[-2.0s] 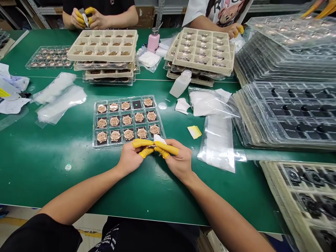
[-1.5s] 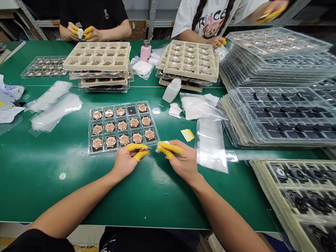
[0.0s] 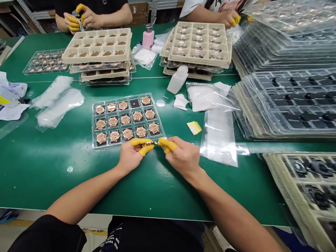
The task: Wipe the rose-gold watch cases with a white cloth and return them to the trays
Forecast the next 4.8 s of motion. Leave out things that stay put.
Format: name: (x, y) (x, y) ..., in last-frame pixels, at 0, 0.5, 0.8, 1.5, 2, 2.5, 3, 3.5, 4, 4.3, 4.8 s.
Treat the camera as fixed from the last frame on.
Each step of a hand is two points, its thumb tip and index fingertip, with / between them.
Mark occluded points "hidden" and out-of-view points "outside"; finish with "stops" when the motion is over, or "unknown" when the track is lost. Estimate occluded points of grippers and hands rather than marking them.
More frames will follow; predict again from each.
white wiping cloth: (162, 142) (154, 144) (161, 140) (157, 142) (158, 143) (180, 133) (180, 136) (179, 134) (180, 133) (177, 135) (188, 127)
rose-gold watch case: (149, 144) (148, 147) (151, 146) (145, 143) (149, 146) (143, 142) (134, 105) stops
rose-gold watch case: (123, 105) (123, 105) (123, 105) (123, 105) (123, 105) (123, 105) (123, 105) (123, 105) (123, 95) (132, 97) (148, 127)
left hand: (153, 148)/(151, 143) (151, 149)/(154, 146) (153, 150)/(153, 146) (153, 145)/(147, 140) (159, 152)/(152, 145) (150, 142)/(149, 134) (136, 103)/(137, 101) (123, 106)/(128, 99) (125, 100)/(124, 95) (135, 103)/(135, 101) (152, 122)/(150, 118)
right hand: (169, 144)/(159, 143) (158, 147)/(152, 145) (168, 142)/(160, 141) (159, 140)/(157, 134) (157, 137)/(156, 138) (189, 124)/(182, 123) (179, 132)/(180, 125) (179, 135)/(178, 125) (181, 133)/(180, 125) (178, 135)/(174, 128) (198, 124)/(194, 118)

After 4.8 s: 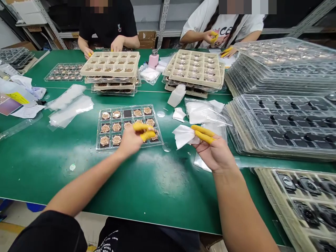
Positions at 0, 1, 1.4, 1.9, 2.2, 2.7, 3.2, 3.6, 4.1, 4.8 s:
white wiping cloth: (184, 136) (157, 148) (160, 146) (154, 150) (157, 146) (160, 145) (159, 146) (160, 145) (160, 151) (163, 142)
rose-gold watch case: (148, 131) (148, 149) (150, 145) (148, 142) (150, 149) (150, 144) (151, 145) (151, 144) (152, 146) (149, 142)
left hand: (152, 128)/(151, 125) (155, 154)/(158, 153) (155, 152)/(158, 150) (152, 147)/(152, 144) (152, 151)/(155, 149) (155, 150)/(156, 145) (154, 150)/(155, 146) (155, 150)/(155, 145) (155, 153)/(157, 148) (157, 149)/(154, 142)
right hand: (192, 133)/(190, 128) (160, 152)/(153, 149) (163, 151)/(157, 149) (156, 148)/(155, 146) (164, 151)/(156, 150) (163, 148)/(159, 146) (163, 148)/(159, 147) (166, 150)/(159, 147) (160, 150)/(155, 149) (166, 141)/(165, 141)

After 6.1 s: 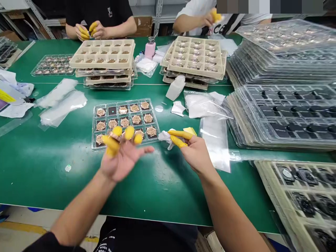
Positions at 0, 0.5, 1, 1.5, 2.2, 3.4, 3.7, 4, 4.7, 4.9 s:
white wiping cloth: (167, 137) (165, 141) (165, 138) (163, 145) (159, 147) (164, 144) (164, 145) (158, 144) (161, 141) (156, 143)
rose-gold watch case: hidden (132, 148) (139, 153) (150, 144) (148, 148) (150, 143) (149, 144) (147, 145) (150, 143) (147, 146)
left hand: (113, 135)/(126, 136) (96, 208)/(116, 215) (119, 166)/(136, 157) (157, 148)/(158, 145) (154, 151)/(157, 148) (155, 148)/(156, 144) (155, 149)/(156, 144) (152, 148)/(155, 145) (154, 147)/(157, 143) (154, 149)/(158, 149)
right hand: (171, 139)/(168, 133) (169, 142)/(165, 136) (171, 139)/(166, 133) (166, 146)/(164, 139) (164, 150)/(157, 149) (167, 147)/(160, 143) (165, 149)/(159, 143) (163, 149)/(154, 143) (161, 145)/(156, 140) (162, 148)/(152, 147)

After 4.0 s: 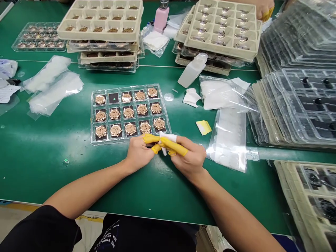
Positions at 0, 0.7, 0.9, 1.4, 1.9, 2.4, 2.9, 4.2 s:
white wiping cloth: (167, 140) (171, 136) (164, 139) (171, 136) (190, 131) (171, 140) (171, 136) (168, 139)
right hand: (173, 145)/(163, 139) (171, 141)/(166, 136) (171, 144)/(160, 143) (171, 143)/(164, 139) (186, 139)/(184, 133) (175, 145)/(166, 139) (178, 144)/(166, 136) (169, 142)/(165, 137)

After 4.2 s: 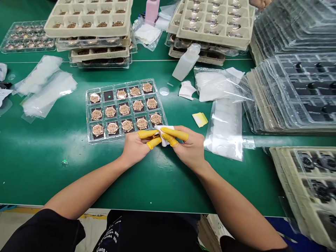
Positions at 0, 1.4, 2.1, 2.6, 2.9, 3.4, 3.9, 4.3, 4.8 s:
white wiping cloth: (165, 134) (180, 132) (177, 135) (181, 134) (179, 127) (181, 127) (172, 135) (170, 134) (166, 134)
rose-gold watch case: (156, 136) (158, 132) (108, 99) stops
rose-gold watch case: (94, 98) (94, 98) (94, 98) (94, 101) (94, 102) (165, 136) (159, 139) (159, 135) (158, 142)
left hand: (162, 141)/(162, 133) (157, 130)/(160, 125) (99, 93)/(97, 87) (96, 103)/(92, 98) (97, 104)/(91, 100) (166, 139)/(168, 135) (163, 142)/(166, 136) (161, 138)/(161, 132) (160, 142)/(164, 141)
right hand: (166, 137)/(162, 132) (187, 128)/(185, 124) (184, 133)/(182, 126) (181, 132)/(178, 125) (189, 126)/(181, 124) (183, 131)/(177, 125) (178, 140)/(165, 136) (171, 134)/(165, 133) (176, 141)/(164, 138)

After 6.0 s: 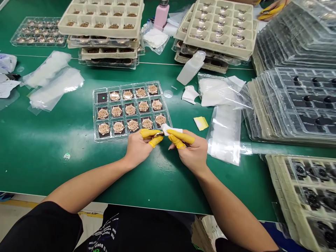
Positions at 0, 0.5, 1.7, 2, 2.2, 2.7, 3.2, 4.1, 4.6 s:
white wiping cloth: (170, 130) (173, 133) (169, 136) (167, 137) (173, 134) (167, 140) (175, 130) (181, 128) (170, 141)
rose-gold watch case: (159, 134) (158, 135) (160, 136) (158, 141) (161, 134) (158, 142) (160, 136) (159, 134) (161, 140)
left hand: (161, 139)/(161, 133) (161, 140)/(161, 133) (161, 141)/(162, 134) (161, 143)/(164, 139) (163, 139)/(161, 134) (161, 143)/(167, 141) (168, 141)/(161, 134) (164, 139)/(160, 133) (168, 146)/(166, 139)
right hand: (172, 137)/(167, 134) (174, 135)/(171, 129) (167, 138)/(166, 132) (169, 141)/(162, 138) (174, 136)/(167, 133) (173, 141)/(161, 139) (178, 130)/(179, 126) (181, 133)/(178, 129) (169, 142)/(165, 137)

